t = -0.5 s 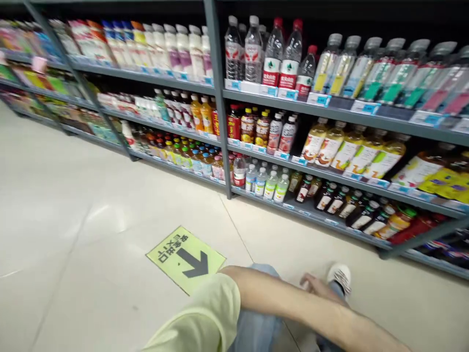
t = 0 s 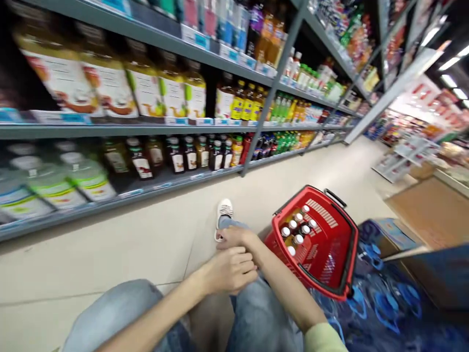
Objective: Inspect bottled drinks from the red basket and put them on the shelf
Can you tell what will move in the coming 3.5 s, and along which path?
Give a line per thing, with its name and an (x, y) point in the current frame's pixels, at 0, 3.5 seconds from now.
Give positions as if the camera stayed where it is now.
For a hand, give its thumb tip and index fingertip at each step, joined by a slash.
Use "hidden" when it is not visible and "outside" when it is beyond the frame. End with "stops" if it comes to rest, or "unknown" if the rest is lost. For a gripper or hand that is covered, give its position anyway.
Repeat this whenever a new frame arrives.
yellow tea bottle with red ship label: (289, 252) (189, 178)
left hand: (253, 269)/(245, 277) (223, 203)/(204, 191)

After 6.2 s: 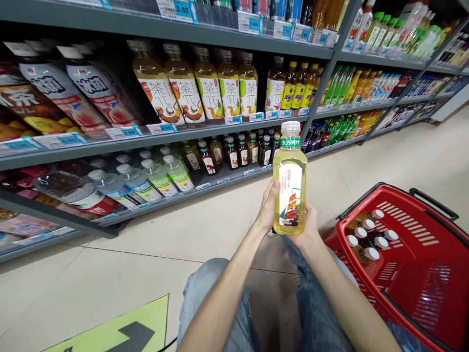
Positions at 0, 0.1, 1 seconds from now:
left hand: (278, 180)/(291, 179) (274, 178)/(292, 181) (270, 178)/(278, 185)

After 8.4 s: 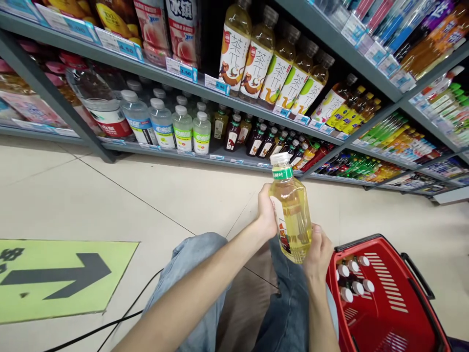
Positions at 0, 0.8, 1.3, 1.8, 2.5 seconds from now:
yellow tea bottle with red ship label: (290, 212) (280, 232) (287, 217) (301, 216) (292, 219)
right hand: (316, 227)/(301, 229) (332, 263)/(322, 245) (324, 237)/(310, 225) (300, 229)/(289, 228) (294, 229)/(289, 227)

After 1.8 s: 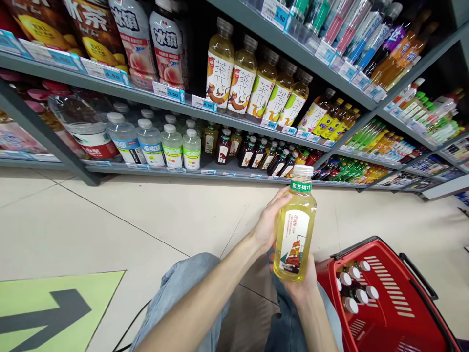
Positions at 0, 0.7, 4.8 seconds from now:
yellow tea bottle with red ship label: (295, 228) (287, 231) (249, 151)
left hand: (293, 194)/(300, 189) (294, 190)/(296, 189) (261, 210)/(259, 207)
right hand: (296, 240)/(285, 241) (290, 241)/(285, 239) (304, 249)/(300, 252)

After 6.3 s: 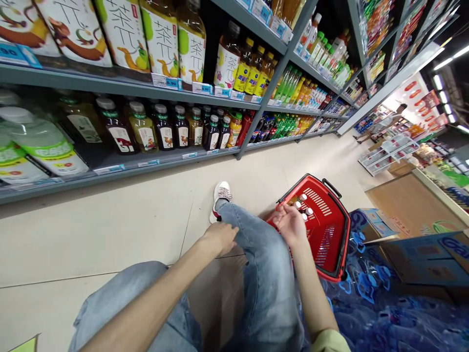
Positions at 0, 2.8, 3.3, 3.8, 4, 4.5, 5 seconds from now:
yellow tea bottle with green flower label: hidden (271, 178) (254, 180) (255, 184) stops
right hand: (285, 206)/(285, 207) (297, 111)/(286, 122) (277, 159)/(251, 155) (280, 160)/(250, 158) (279, 160)/(251, 157) (279, 161)/(250, 159) (279, 164)/(253, 157)

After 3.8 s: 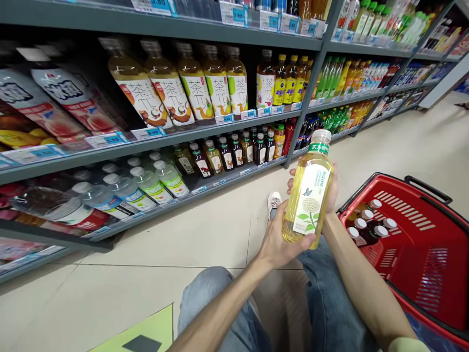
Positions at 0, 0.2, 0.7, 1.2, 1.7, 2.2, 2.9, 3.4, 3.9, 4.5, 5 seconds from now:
yellow tea bottle with green flower label: (309, 193) (309, 193) (309, 191) (310, 193) (311, 193) (310, 193) (309, 190) (313, 186) (308, 192) (286, 195) (295, 196)
left hand: (315, 237)/(296, 203) (315, 236)/(296, 203) (315, 231)/(298, 203) (288, 207)/(295, 197) (289, 207)/(296, 197) (287, 206)/(296, 197) (282, 200)/(291, 198) (314, 219)/(292, 194) (287, 207)/(299, 211) (277, 218)/(289, 212) (279, 217)/(292, 214)
right hand: (335, 162)/(299, 165) (334, 161)/(300, 163) (335, 162)/(299, 166) (335, 166)/(302, 163) (333, 168)/(303, 164) (334, 167)/(302, 166) (338, 168)/(308, 162) (345, 166)/(314, 161) (337, 163)/(310, 158) (306, 160)/(281, 166) (320, 162)/(295, 166)

